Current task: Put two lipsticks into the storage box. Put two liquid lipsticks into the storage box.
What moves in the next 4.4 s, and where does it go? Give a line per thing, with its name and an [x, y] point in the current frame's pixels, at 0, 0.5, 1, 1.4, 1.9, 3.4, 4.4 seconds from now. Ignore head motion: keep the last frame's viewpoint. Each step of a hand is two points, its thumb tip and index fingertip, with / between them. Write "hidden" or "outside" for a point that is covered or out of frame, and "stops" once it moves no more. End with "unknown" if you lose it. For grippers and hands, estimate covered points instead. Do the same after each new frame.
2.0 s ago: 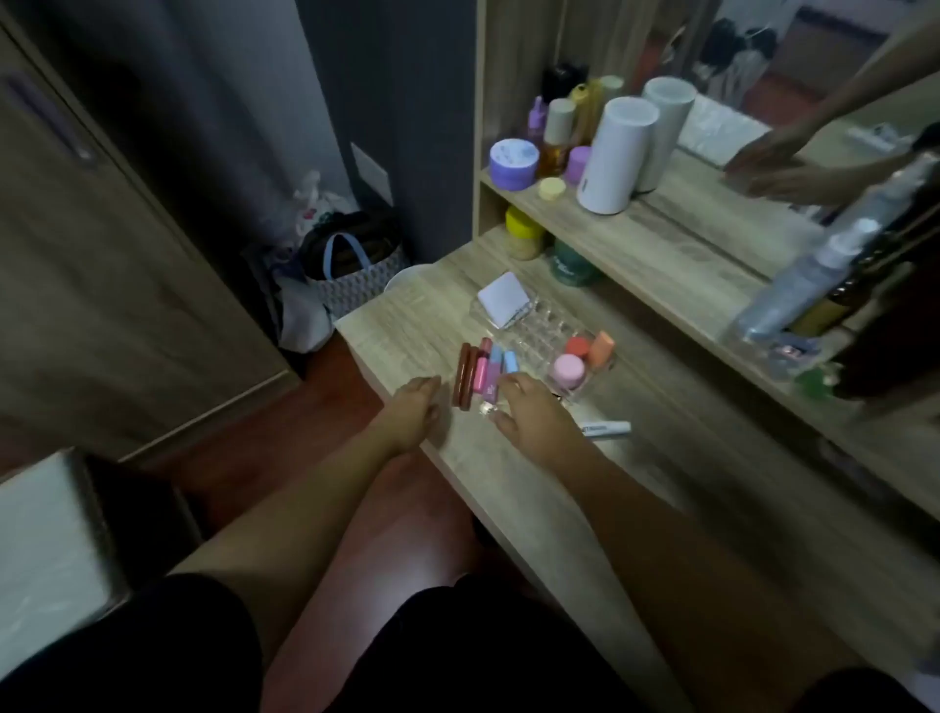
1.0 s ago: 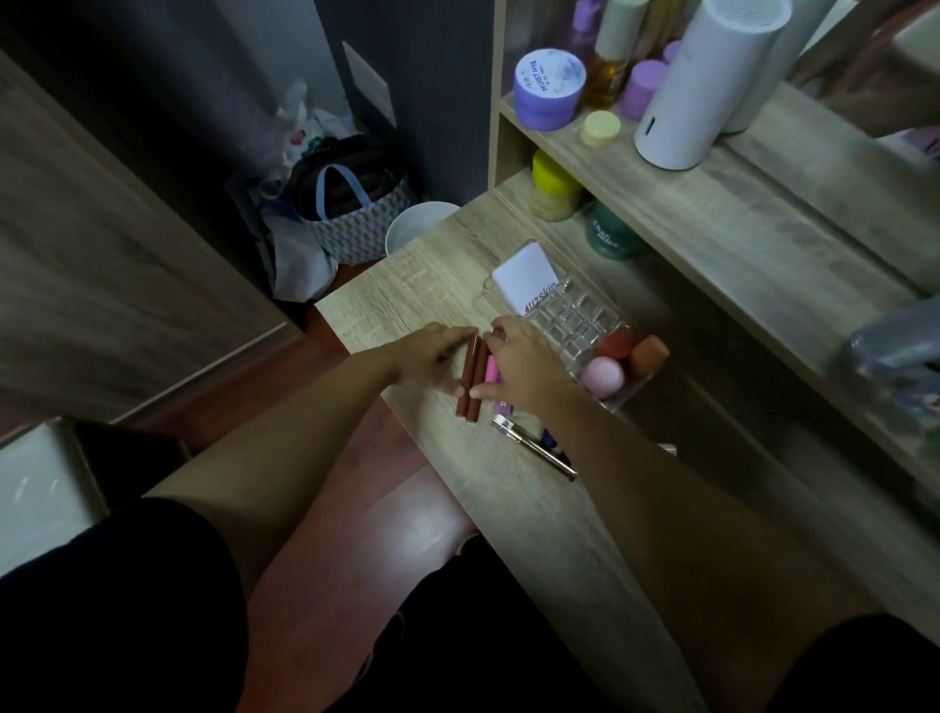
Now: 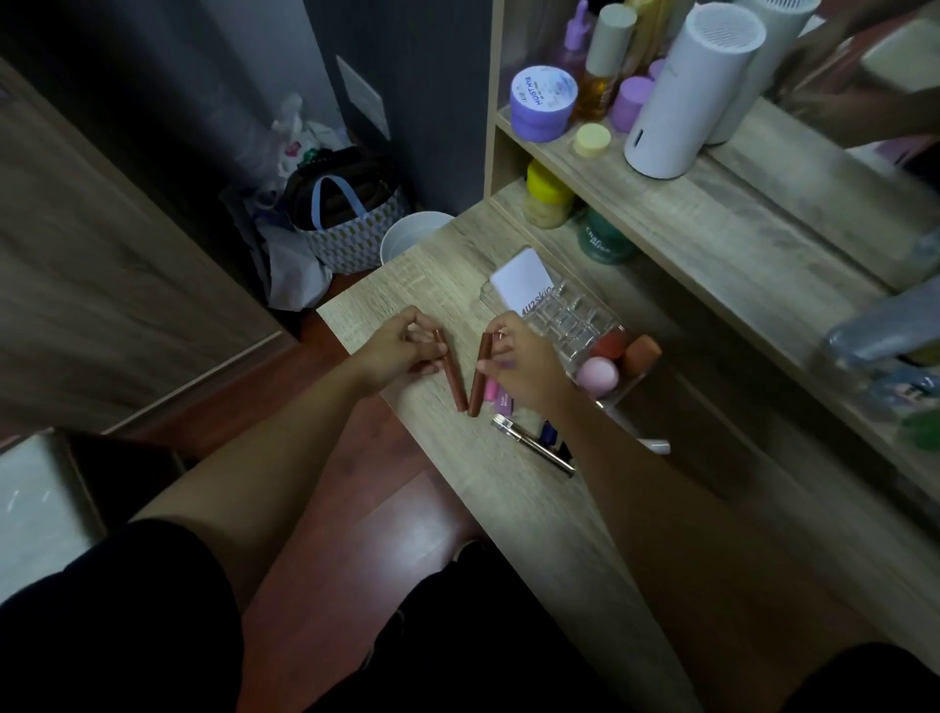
slim brown lipstick: [451, 369] [543, 267] [565, 277] stops
slim brown lipstick: [480, 373] [603, 272] [594, 295] stops
slim gold lipstick: [535, 445] [535, 445] [535, 445] [535, 445] [535, 445] [495, 453] [507, 377]
purple liquid lipstick with blue cap: [504, 401] [504, 401] [504, 401] [504, 401] [504, 401] [509, 405] [591, 336]
left hand: [442, 350]/[435, 333] [537, 234]/[531, 223] [559, 268]/[560, 257] [563, 273]/[573, 253] [555, 275]/[566, 242] [467, 461]/[472, 439] [477, 378]/[482, 358]
right hand: [483, 366]/[488, 337] [613, 268]/[616, 234] [606, 291]/[604, 273] [595, 296]/[595, 272] [597, 301]/[611, 264] [512, 396]/[492, 383] [591, 350]/[591, 317]

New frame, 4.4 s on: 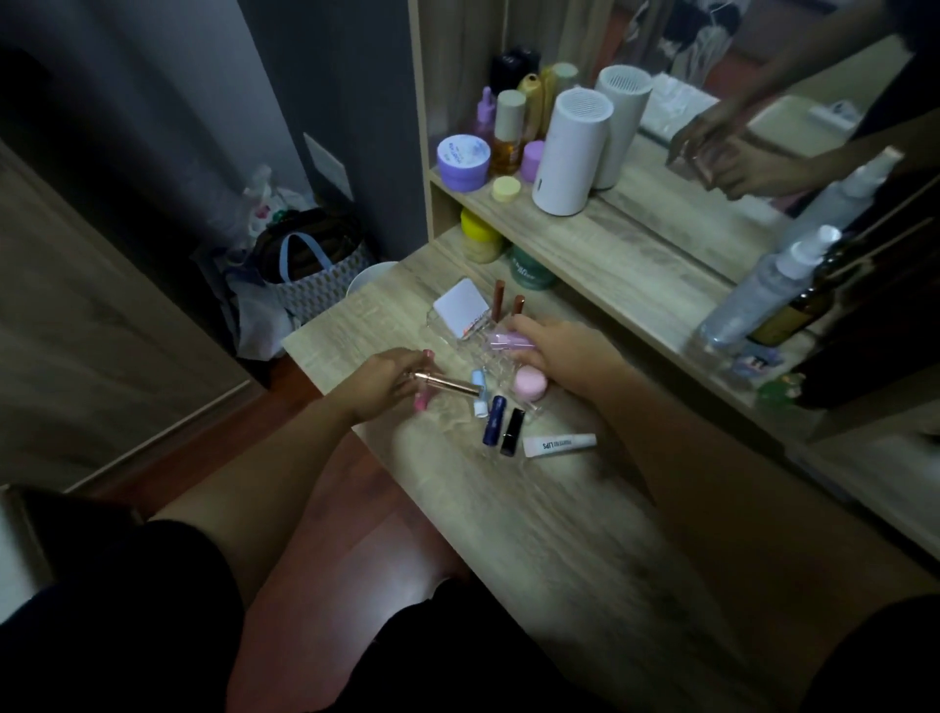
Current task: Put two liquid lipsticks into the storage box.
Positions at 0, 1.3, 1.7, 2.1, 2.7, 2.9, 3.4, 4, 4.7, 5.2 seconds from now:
slim gold lipstick: [446, 384] [475, 305] [486, 313] stops
purple liquid lipstick with blue cap: [511, 341] [531, 327] stops
pink liquid lipstick: [423, 385] [423, 385] [423, 385] [423, 385] [432, 382] [432, 380] [440, 355] [484, 331] [497, 335] [500, 334]
white squeeze tube: [560, 444] [560, 444] [560, 444] [560, 444] [545, 444] [538, 437] [543, 380] [519, 337] [513, 348] [512, 344]
left hand: [421, 388]/[426, 371] [473, 307]/[474, 289] [483, 319]/[482, 303] [483, 318]/[485, 299] [444, 385]/[419, 380] [441, 390]/[420, 380] [450, 360]/[441, 340] [485, 334]/[484, 322] [497, 328]/[497, 317] [497, 328]/[494, 322]
right hand: [512, 353]/[513, 327] [530, 328]/[536, 322] [527, 331]/[535, 320] [533, 327]/[545, 310] [555, 454]/[551, 433] [550, 449]/[547, 429] [545, 382]/[551, 372] [526, 343]/[530, 338] [526, 351]/[526, 342] [522, 350]/[527, 340]

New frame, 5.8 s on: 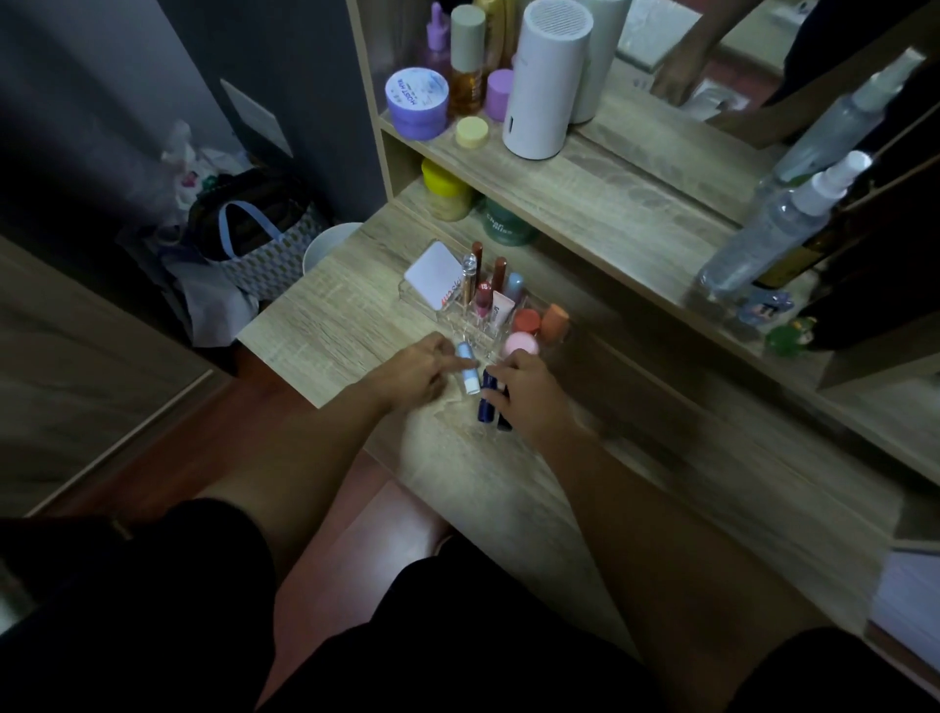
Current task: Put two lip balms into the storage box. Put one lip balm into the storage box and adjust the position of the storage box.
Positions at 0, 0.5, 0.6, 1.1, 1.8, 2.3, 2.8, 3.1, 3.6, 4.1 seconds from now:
light blue lip balm: [467, 368] [441, 360] [438, 362] [424, 312] [446, 302] [451, 304] stops
navy blue lip balm: [488, 397] [483, 393] [482, 385] [477, 344] [476, 318] stops
black lip balm with silver end: [505, 420] [505, 420] [505, 420] [505, 420] hidden hidden hidden [510, 385] [495, 388] [492, 331]
left hand: [434, 377]/[468, 362] [436, 377]/[434, 354] [436, 379]/[432, 352] [425, 328]/[424, 313] [441, 312]/[444, 298] [443, 314]/[446, 295] [443, 319]/[442, 293] [423, 356]/[412, 335] [429, 387]/[406, 354] [429, 389]/[407, 355]
right hand: [486, 391]/[490, 371] [479, 389]/[484, 368] [479, 390]/[484, 369] [480, 344]/[484, 323] [476, 330]/[483, 304] [472, 325]/[472, 305] [478, 334]/[481, 320] [493, 387]/[513, 376] [487, 402]/[503, 370] [488, 342]/[493, 334]

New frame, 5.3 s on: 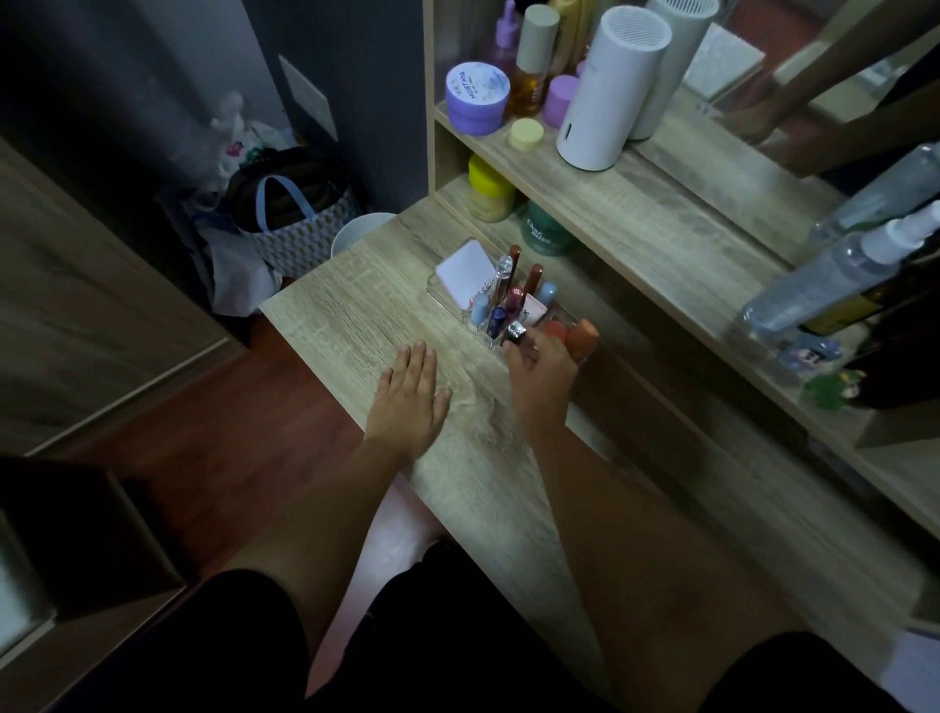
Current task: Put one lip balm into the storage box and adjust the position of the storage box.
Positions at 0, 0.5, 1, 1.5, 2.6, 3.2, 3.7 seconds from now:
slim brown lipstick: [513, 263] [513, 263] [513, 263] [513, 263] [614, 352] [756, 474] [779, 478]
slim brown lipstick: [532, 281] [532, 281] [532, 281] [532, 281] [635, 372] [777, 498] [799, 504]
slim gold lipstick: [501, 281] [501, 281] [501, 281] [501, 281] [598, 368] [738, 491] [765, 498]
purple liquid lipstick with blue cap: [546, 294] [546, 294] [546, 294] [546, 294] [647, 386] [787, 513] [810, 518]
pink liquid lipstick: [514, 303] [514, 303] [514, 303] [514, 303] [605, 390] [739, 508] [763, 516]
white squeeze tube: [532, 310] [532, 310] [532, 310] [532, 310] [625, 407] [766, 531] [790, 537]
light blue lip balm: [479, 309] [479, 309] [479, 309] [479, 309] [566, 393] [696, 510] [720, 519]
navy blue lip balm: [496, 322] [496, 322] [496, 322] [496, 322] [588, 412] [719, 533] [744, 540]
black lip balm with silver end: [513, 335] [514, 336] [512, 336] [512, 336] [599, 427] [727, 546] [752, 552]
clear cosmetics storage box: [510, 313] [510, 313] [510, 313] [509, 316] [600, 404] [730, 523] [756, 530]
left hand: [443, 388]/[425, 350] [443, 388]/[425, 351] [438, 347]/[419, 317] [449, 304]/[448, 265] [527, 384]/[546, 340] [651, 487]/[664, 442] [673, 496]/[688, 451]
right hand: [510, 347]/[518, 329] [512, 350]/[517, 335] [511, 378]/[554, 373] [504, 368]/[579, 357] [605, 466]/[706, 450] [731, 589]/[848, 576] [761, 591]/[867, 576]

